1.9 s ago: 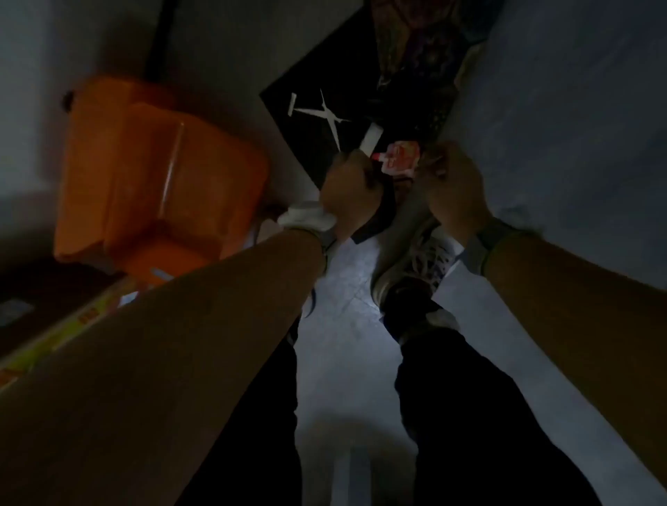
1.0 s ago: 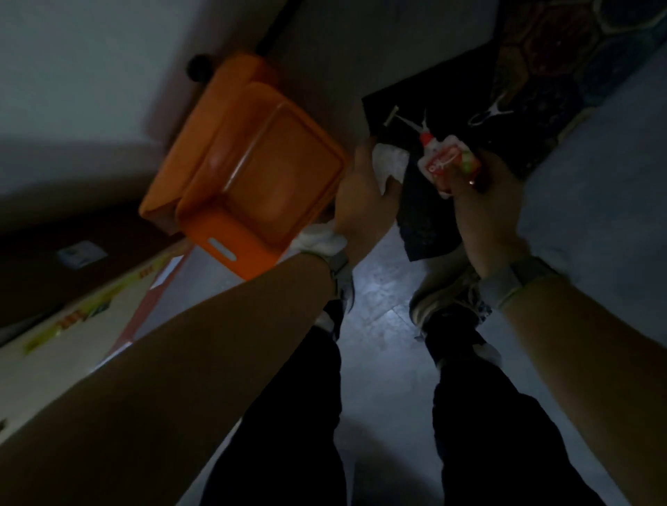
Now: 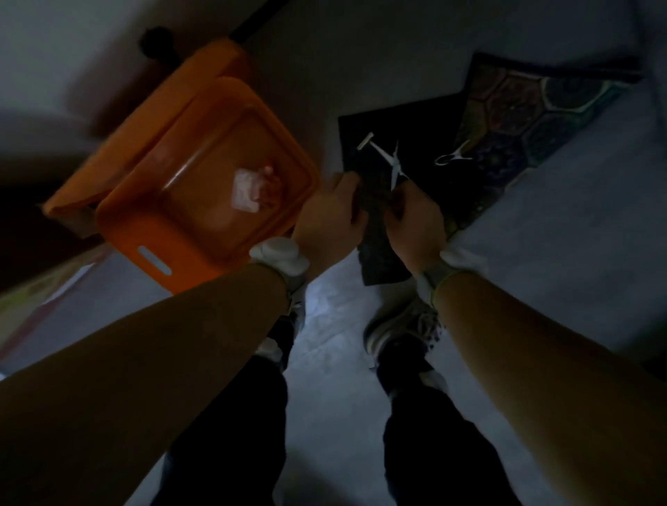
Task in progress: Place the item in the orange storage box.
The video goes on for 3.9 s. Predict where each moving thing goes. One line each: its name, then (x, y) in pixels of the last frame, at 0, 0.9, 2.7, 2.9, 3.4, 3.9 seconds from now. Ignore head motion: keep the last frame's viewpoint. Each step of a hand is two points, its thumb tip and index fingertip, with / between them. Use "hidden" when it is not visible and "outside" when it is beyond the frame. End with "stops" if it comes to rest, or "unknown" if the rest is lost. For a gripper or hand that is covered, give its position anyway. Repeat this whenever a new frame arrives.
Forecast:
black thread spool: hidden (454, 165) (262, 146) stops
small metal clip: (454, 155) (454, 155) (454, 155) (454, 155) (454, 155) (465, 167)
left hand: (357, 205)/(356, 194) (452, 202)/(444, 176) (238, 168)/(204, 135) (290, 182)/(283, 171) (448, 233)/(440, 200) (466, 206)/(452, 185)
right hand: (387, 202)/(395, 207) (454, 177)/(466, 154) (253, 165)/(252, 137) (308, 173)/(307, 167) (484, 196)/(496, 167) (472, 178)/(476, 166)

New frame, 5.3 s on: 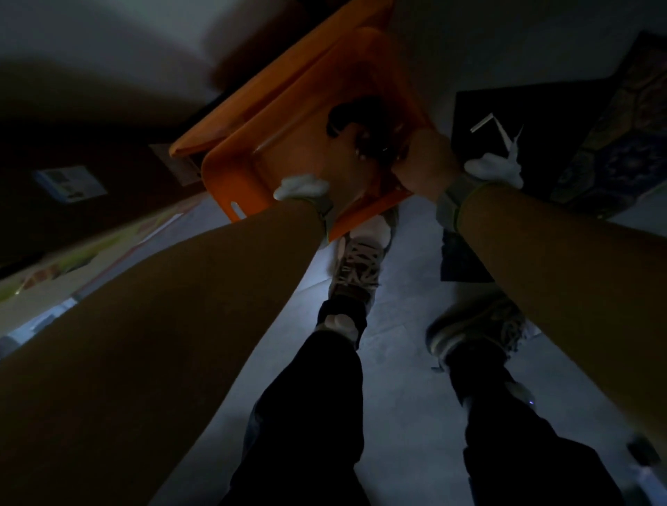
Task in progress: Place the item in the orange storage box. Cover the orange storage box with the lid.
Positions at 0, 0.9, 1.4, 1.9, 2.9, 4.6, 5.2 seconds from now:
black roll: (371, 143) (376, 163) (376, 163) (376, 163) (376, 163) (376, 163) hidden
small metal clip: (399, 154) (395, 140) (395, 140) (395, 140) (395, 140) (395, 140) hidden
black-handled scissors: (511, 146) (511, 146) (511, 146) (505, 177) (529, 182) (292, 204) hidden
orange box lid: (276, 78) (276, 78) (276, 78) (276, 78) (276, 78) (272, 82) (305, 140)
left hand: (365, 154)/(359, 130) (489, 195)/(478, 184) (483, 136)/(463, 122) (502, 110)/(493, 86) (481, 177)/(468, 167) (280, 85)/(279, 55) (306, 196)/(278, 171)
right hand: (398, 156)/(398, 154) (514, 199)/(528, 122) (537, 166)/(541, 126) (514, 163)/(511, 142) (501, 213)/(512, 206) outside (397, 80)/(427, 92)

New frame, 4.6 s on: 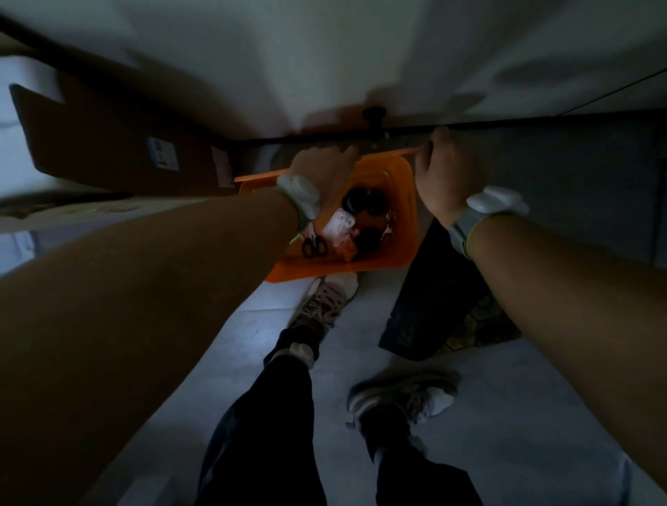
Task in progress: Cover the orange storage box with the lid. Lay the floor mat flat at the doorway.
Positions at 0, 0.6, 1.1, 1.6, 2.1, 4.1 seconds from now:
orange box lid: (339, 163) (344, 202) (344, 214) (327, 222) (331, 219) (384, 242)
hexagon-patterned floor mat: (448, 303) (448, 303) (448, 303) (448, 303) (448, 303) (594, 390)
left hand: (344, 168)/(350, 150) (327, 240)/(313, 215) (280, 234)/(244, 215) (275, 253)/(243, 242) (272, 236)/(251, 245) (558, 398)/(580, 397)
right hand: (426, 142)/(434, 143) (411, 198)/(424, 211) (403, 210)/(425, 200) (393, 214)/(405, 200) (393, 213)/(413, 198) (551, 443)/(552, 430)

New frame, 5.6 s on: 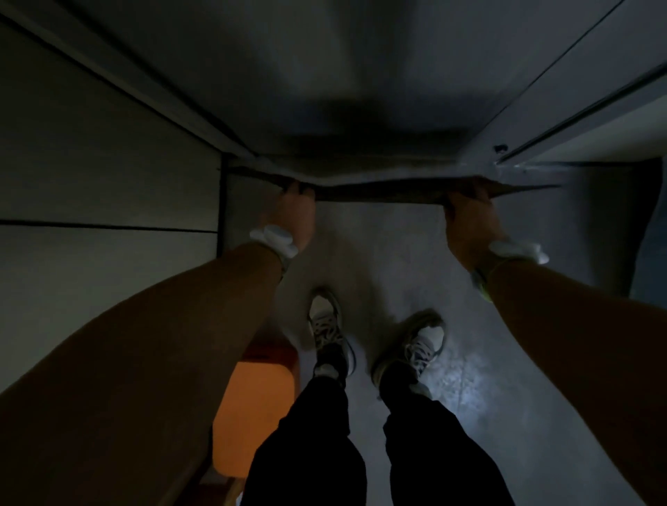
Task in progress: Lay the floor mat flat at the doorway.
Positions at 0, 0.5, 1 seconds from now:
hexagon-patterned floor mat: (386, 190) (368, 215) (366, 223)
left hand: (306, 206)/(303, 194) (319, 254)/(317, 245) (335, 254)/(328, 230)
right hand: (447, 202)/(447, 199) (409, 255)/(412, 247) (386, 273)/(397, 240)

